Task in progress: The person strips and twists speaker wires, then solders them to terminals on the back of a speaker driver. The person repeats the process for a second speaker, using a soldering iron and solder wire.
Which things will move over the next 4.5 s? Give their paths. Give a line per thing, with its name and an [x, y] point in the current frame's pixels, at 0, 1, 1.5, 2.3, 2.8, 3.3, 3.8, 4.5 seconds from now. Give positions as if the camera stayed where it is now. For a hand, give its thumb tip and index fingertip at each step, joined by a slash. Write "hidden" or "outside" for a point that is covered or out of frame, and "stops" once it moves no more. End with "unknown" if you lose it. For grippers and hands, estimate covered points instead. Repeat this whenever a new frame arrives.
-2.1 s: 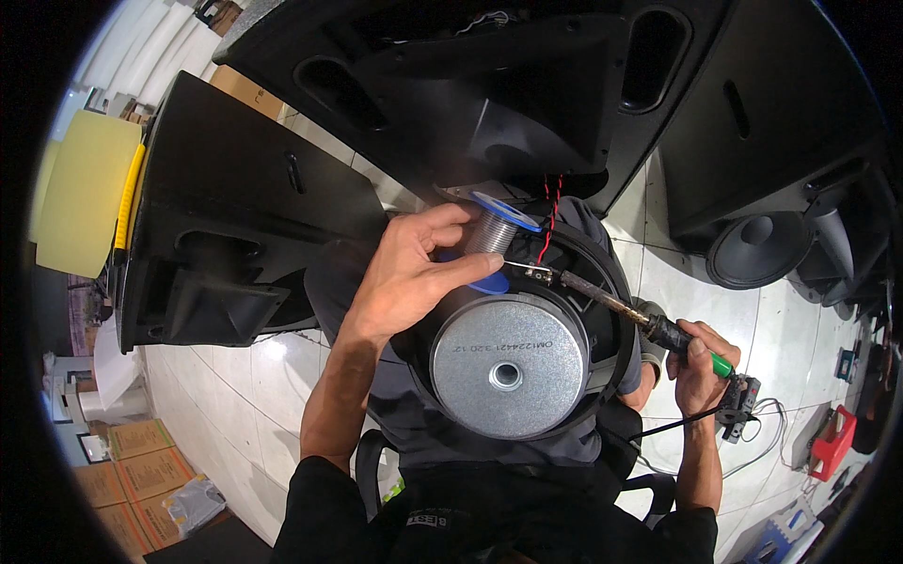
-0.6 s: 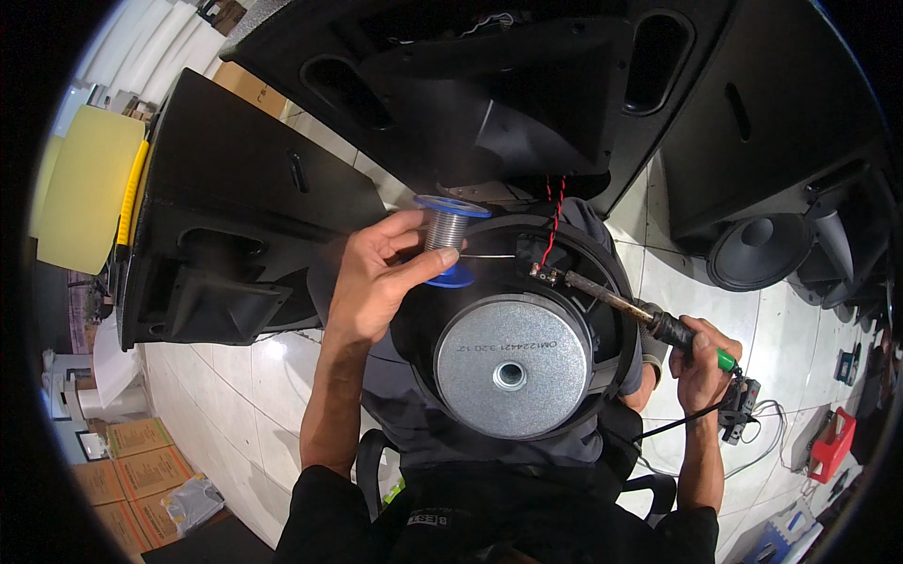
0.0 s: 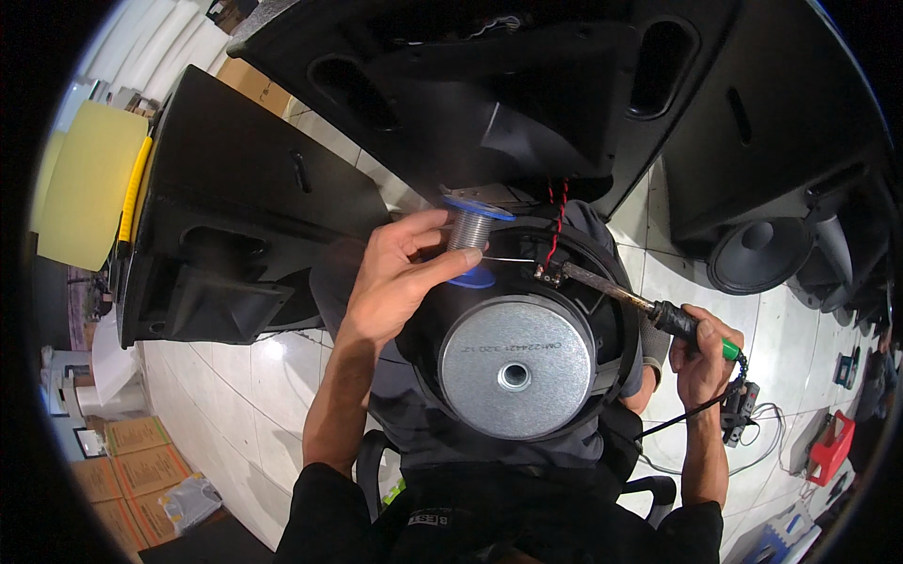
blue spool of solder wire: [471, 237] [484, 239] [489, 238] [471, 238] [490, 238] [496, 239] [459, 226] [444, 241]
left hand: [477, 259]/[474, 221] [488, 262]/[485, 228] [493, 261]/[489, 226] [477, 262]/[475, 230] [493, 261]/[489, 225] [501, 261]/[494, 227] [466, 247]/[464, 209] [448, 263]/[446, 224]
right hand: [707, 323]/[677, 311] [698, 324]/[677, 313] [694, 334]/[679, 314] [695, 336]/[679, 315] stops

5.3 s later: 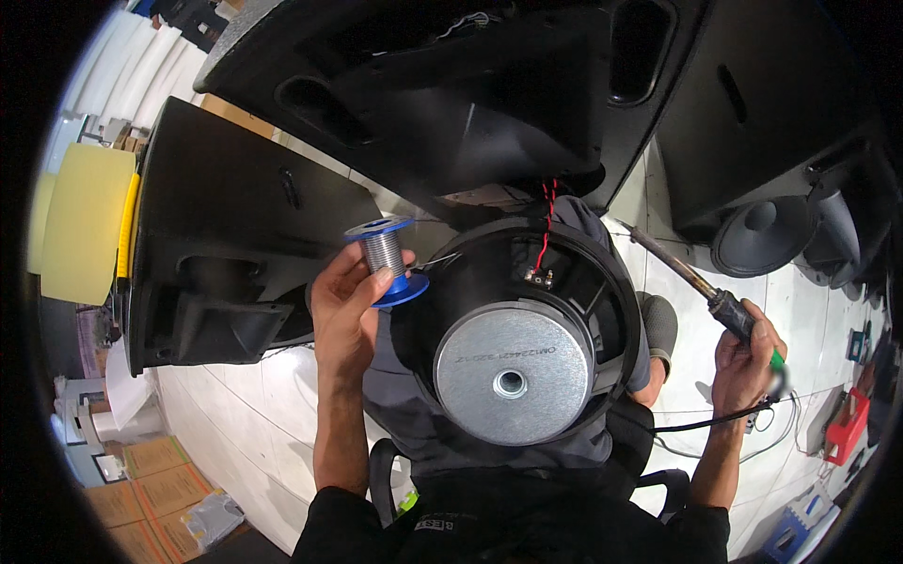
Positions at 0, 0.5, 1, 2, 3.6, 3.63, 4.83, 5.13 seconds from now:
blue spool of solder wire: [385, 259] [377, 254] [387, 261] [488, 230] [443, 243] [438, 246] [265, 312] [278, 332]
soldering iron with green and black handle: [717, 300] [761, 333] [788, 379] [667, 323] [659, 330] [659, 332] [752, 439] [735, 442]
left hand: [385, 272]/[383, 235] [375, 266]/[379, 241] [386, 274]/[385, 247] [485, 254]/[488, 218] [451, 261]/[447, 227] [444, 262]/[439, 228] [260, 323]/[261, 303] [274, 338]/[282, 323]
right hand: [764, 322]/[738, 299] [786, 359]/[773, 337] [800, 408]/[800, 388] [712, 332]/[682, 320] [701, 334]/[674, 322] [701, 335]/[673, 323] [753, 450]/[758, 446] [735, 446]/[741, 441]

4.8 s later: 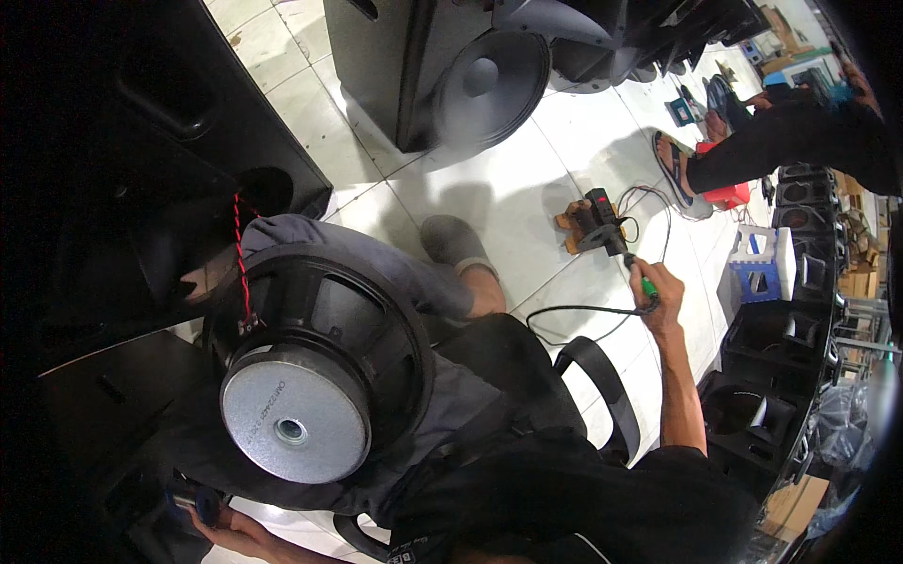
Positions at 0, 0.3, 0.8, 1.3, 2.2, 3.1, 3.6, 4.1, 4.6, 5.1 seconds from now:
blue spool of solder wire: [190, 501] [213, 506] hidden hidden hidden hidden hidden hidden hidden hidden
soldering iron with green and black handle: [628, 259] [618, 269] [610, 268] [598, 259] [589, 328] hidden hidden hidden hidden hidden
left hand: [195, 512]/[182, 497] [215, 514]/[209, 497] [289, 477]/[292, 468] [315, 474]/[319, 465] [202, 351]/[203, 340] [257, 294]/[261, 290] [257, 291]/[262, 292] [250, 296]/[252, 302] [251, 298]/[257, 299] [263, 298]/[257, 295]
right hand: [638, 268]/[638, 261] [622, 273]/[623, 266] [610, 284]/[602, 261] [612, 258]/[604, 241] [267, 283]/[289, 284] [251, 264]/[264, 274] [259, 280]/[274, 286] [279, 279]/[294, 276] [286, 270]/[301, 278] [276, 273]/[290, 280]

